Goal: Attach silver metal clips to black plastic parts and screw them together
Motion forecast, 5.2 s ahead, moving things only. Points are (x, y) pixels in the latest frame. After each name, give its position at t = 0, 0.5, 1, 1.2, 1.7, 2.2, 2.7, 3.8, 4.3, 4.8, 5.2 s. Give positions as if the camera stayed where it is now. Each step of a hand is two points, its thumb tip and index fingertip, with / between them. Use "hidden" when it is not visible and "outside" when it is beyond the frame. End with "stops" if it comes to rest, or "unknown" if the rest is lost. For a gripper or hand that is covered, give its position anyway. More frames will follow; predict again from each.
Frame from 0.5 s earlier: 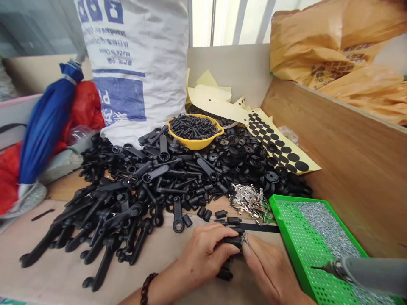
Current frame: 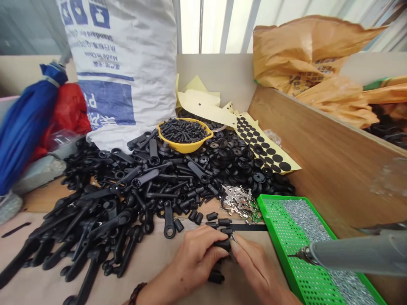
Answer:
small black plastic cylinder: (224, 244) (227, 250) (226, 250) (225, 250) (228, 252) (221, 253) (194, 242) hidden hidden hidden hidden
small black plastic cylinder: hidden hidden hidden hidden hidden hidden hidden (193, 221) (203, 225) (215, 231) (224, 234)
left hand: (227, 247)/(233, 247) (230, 256)/(234, 255) (228, 254)/(236, 253) (228, 252)/(233, 252) (224, 256)/(233, 252) (223, 256)/(231, 254) (190, 246)/(197, 247) (189, 224)/(196, 216) (205, 233)/(213, 224) (218, 237)/(226, 225) (225, 235)/(233, 228)
right hand: (235, 252)/(224, 243) (237, 254)/(234, 268) (235, 254)/(233, 269) (234, 256)/(225, 256) (232, 249)/(225, 261) (229, 251)/(226, 266) (224, 220)/(230, 232) (212, 206)/(213, 210) (213, 223)/(209, 228) (228, 232)/(231, 242) (231, 231)/(231, 249)

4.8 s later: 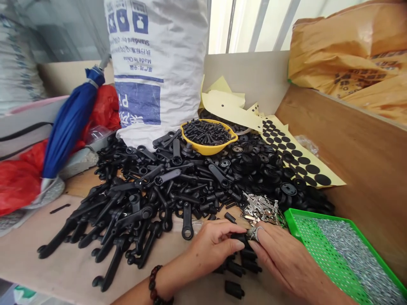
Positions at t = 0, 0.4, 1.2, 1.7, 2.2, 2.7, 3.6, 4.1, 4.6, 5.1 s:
small black plastic cylinder: (239, 238) (249, 243) (255, 251) (254, 251) (254, 254) (250, 254) (253, 259) (251, 260) (255, 260) (256, 258)
left hand: (242, 245)/(251, 234) (252, 245)/(261, 239) (257, 253)/(265, 246) (260, 250)/(266, 250) (258, 255)/(265, 252) (256, 263)/(262, 257) (261, 265)/(261, 260) (255, 269)/(267, 266) (260, 264)/(265, 258) (258, 252)/(263, 263)
right hand: (255, 243)/(256, 253) (259, 242)/(256, 261) (262, 248)/(253, 260) (266, 257)/(259, 266) (263, 257)/(253, 263) (265, 262)/(260, 272) (266, 264)/(262, 276) (265, 265)/(262, 278) (268, 271)/(254, 258) (255, 267)/(249, 286)

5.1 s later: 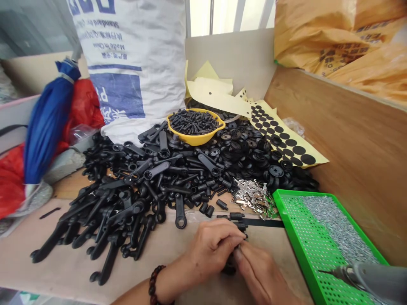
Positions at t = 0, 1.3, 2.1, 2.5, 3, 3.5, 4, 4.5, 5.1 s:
small black plastic cylinder: (242, 239) (207, 224) hidden hidden hidden hidden hidden (205, 225) (205, 225)
small black plastic cylinder: hidden hidden hidden hidden (220, 209) (230, 219) (235, 225) (252, 247) (261, 272)
left hand: (243, 234)/(249, 242) (204, 226)/(211, 228) (205, 219)/(207, 219) (212, 217)/(207, 217) (220, 213)/(226, 210) (232, 226)/(240, 215) (238, 233)/(245, 225) (252, 251)/(262, 247) (266, 282)/(273, 275)
right hand: (241, 248)/(237, 264) (236, 212)/(244, 225) (227, 193)/(223, 196) (226, 193)/(221, 199) (225, 203)/(223, 205) (240, 211)/(239, 211) (252, 228)/(246, 230) (263, 244)/(264, 263) (287, 288)/outside

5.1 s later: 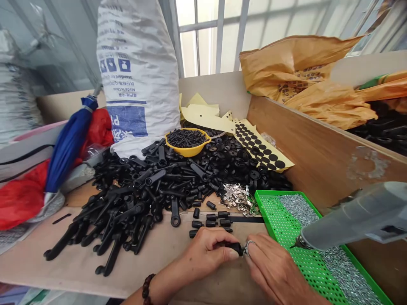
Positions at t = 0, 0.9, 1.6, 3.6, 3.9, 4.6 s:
small black plastic cylinder: (234, 247) (228, 245) (229, 248) (219, 241) (219, 237) (217, 235)
left hand: (237, 254)/(244, 250) (231, 246)/(236, 245) (228, 250)/(234, 245) (219, 244)/(227, 242) (217, 238)/(224, 236) (218, 239)/(226, 238)
right hand: (251, 254)/(251, 270) (237, 248)/(239, 267) (236, 248)/(238, 266) (225, 242)/(227, 256) (225, 238)/(223, 246) (224, 236)/(224, 246)

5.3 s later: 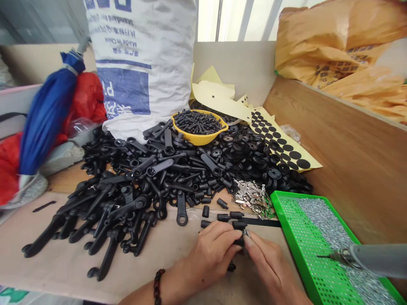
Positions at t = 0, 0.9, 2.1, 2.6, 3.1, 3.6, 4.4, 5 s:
small black plastic cylinder: (239, 241) (209, 221) (222, 224) (234, 227) (235, 228) (235, 227) (235, 229) (239, 232)
left hand: (237, 245)/(245, 239) (212, 222)/(220, 222) (221, 227)/(228, 222) (234, 230)/(242, 223) (238, 233)/(247, 232) (239, 234)/(245, 229) (238, 233)/(243, 229) (239, 235)/(247, 232)
right hand: (245, 240)/(243, 258) (219, 221)/(220, 239) (227, 221)/(227, 239) (240, 224)/(235, 239) (247, 231)/(245, 245) (246, 230)/(246, 244) (246, 233)/(247, 249) (246, 230)/(237, 237)

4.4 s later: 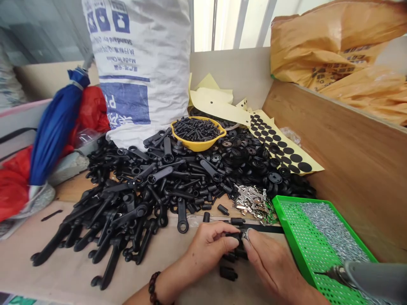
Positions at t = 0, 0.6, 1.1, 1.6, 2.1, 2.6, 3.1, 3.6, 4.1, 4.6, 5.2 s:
small black plastic cylinder: (235, 236) (239, 240) (234, 240) (234, 241) (233, 236) (234, 238) (236, 237) (238, 241) (237, 240) (242, 246) (239, 240)
left hand: (238, 241)/(244, 236) (238, 243)/(246, 240) (240, 245)/(244, 240) (238, 245)/(245, 241) (238, 241)/(242, 235) (240, 240)/(243, 236) (240, 239)/(245, 237) (241, 239)/(241, 239) (244, 245)/(246, 241) (239, 247)/(251, 244) (242, 239)/(242, 237)
right hand: (246, 242)/(247, 257) (245, 238)/(237, 245) (245, 240)/(246, 252) (244, 241)/(244, 258) (243, 241)/(238, 254) (245, 241)/(239, 251) (248, 242)/(246, 255) (248, 244)/(248, 257) (248, 242)/(247, 259) (247, 238)/(243, 251) (247, 243)/(247, 256)

